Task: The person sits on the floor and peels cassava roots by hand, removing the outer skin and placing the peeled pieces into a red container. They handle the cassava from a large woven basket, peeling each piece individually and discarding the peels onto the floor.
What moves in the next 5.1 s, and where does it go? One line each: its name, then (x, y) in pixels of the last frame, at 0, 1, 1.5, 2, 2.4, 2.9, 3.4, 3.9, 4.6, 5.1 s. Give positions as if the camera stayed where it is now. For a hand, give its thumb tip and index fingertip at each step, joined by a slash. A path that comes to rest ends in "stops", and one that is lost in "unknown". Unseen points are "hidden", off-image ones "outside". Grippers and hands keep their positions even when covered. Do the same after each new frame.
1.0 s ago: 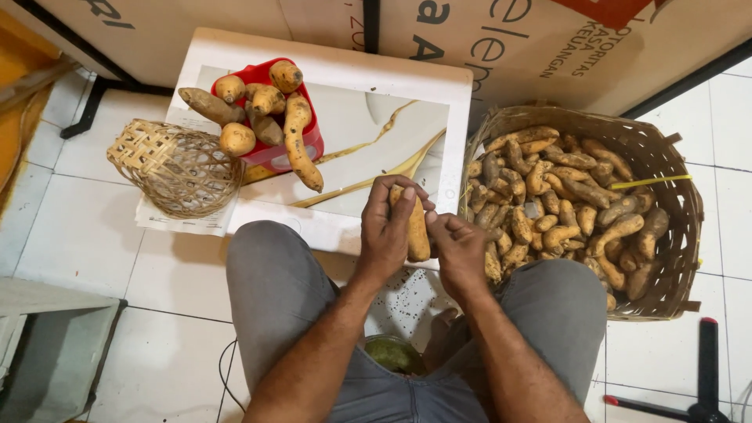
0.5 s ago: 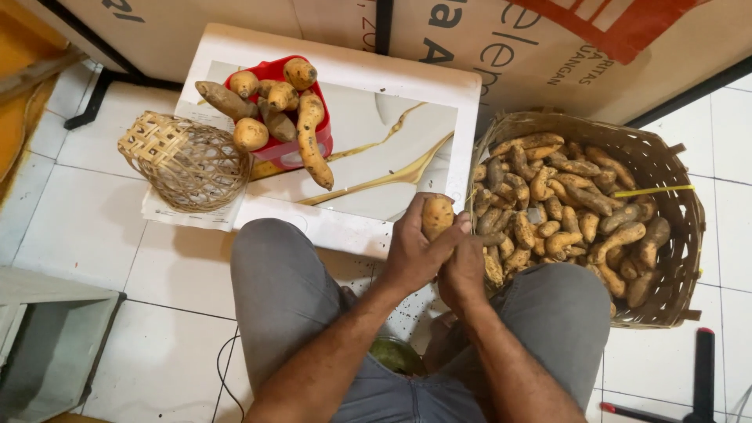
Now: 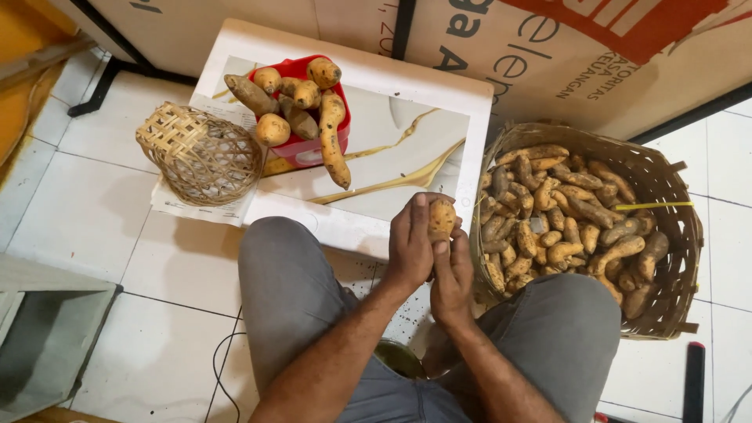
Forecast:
elongated yellow-brown cassava root: (441, 226) (427, 231) (443, 221) (450, 230) (443, 239) (454, 243) (452, 240) (433, 233) (441, 235) (433, 238)
left hand: (420, 201)/(454, 201) (404, 193)/(437, 196) (462, 232)/(444, 186) (459, 211)/(470, 206) (421, 204)/(446, 226) (484, 240)/(475, 227) (451, 214)/(466, 213) (405, 197)/(439, 199) (450, 214)/(457, 210) (441, 223)/(436, 209)
right hand: (447, 239)/(433, 229) (428, 256)/(446, 225) (471, 243)/(437, 242) (480, 248)/(439, 255) (474, 249)/(430, 264) (477, 240)/(443, 250) (477, 231)/(437, 244) (435, 254)/(442, 228) (450, 241)/(438, 265) (472, 250)/(436, 261)

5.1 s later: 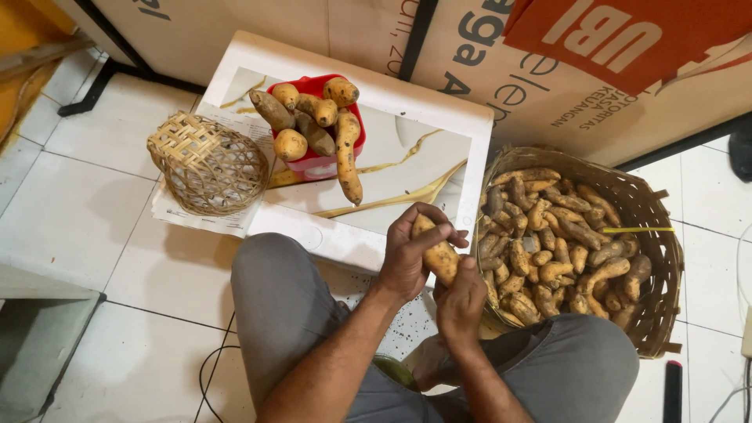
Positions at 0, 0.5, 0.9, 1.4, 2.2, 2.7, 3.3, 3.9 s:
elongated yellow-brown cassava root: (437, 250) (436, 246) (440, 243) (431, 245) (431, 227) (450, 233) (443, 252) (422, 241)
left hand: (447, 236)/(443, 222) (428, 214)/(441, 232) (465, 246)/(451, 216) (414, 205)/(438, 220) (424, 210)/(433, 180) (450, 226)/(456, 197) (463, 233)/(459, 239) (400, 198)/(420, 208)
right hand: (473, 263)/(437, 273) (442, 268)/(444, 234) (464, 253)/(429, 258) (431, 267)/(424, 254) (432, 261)/(428, 246) (470, 229)/(443, 244) (485, 244)/(440, 264) (416, 268)/(434, 231)

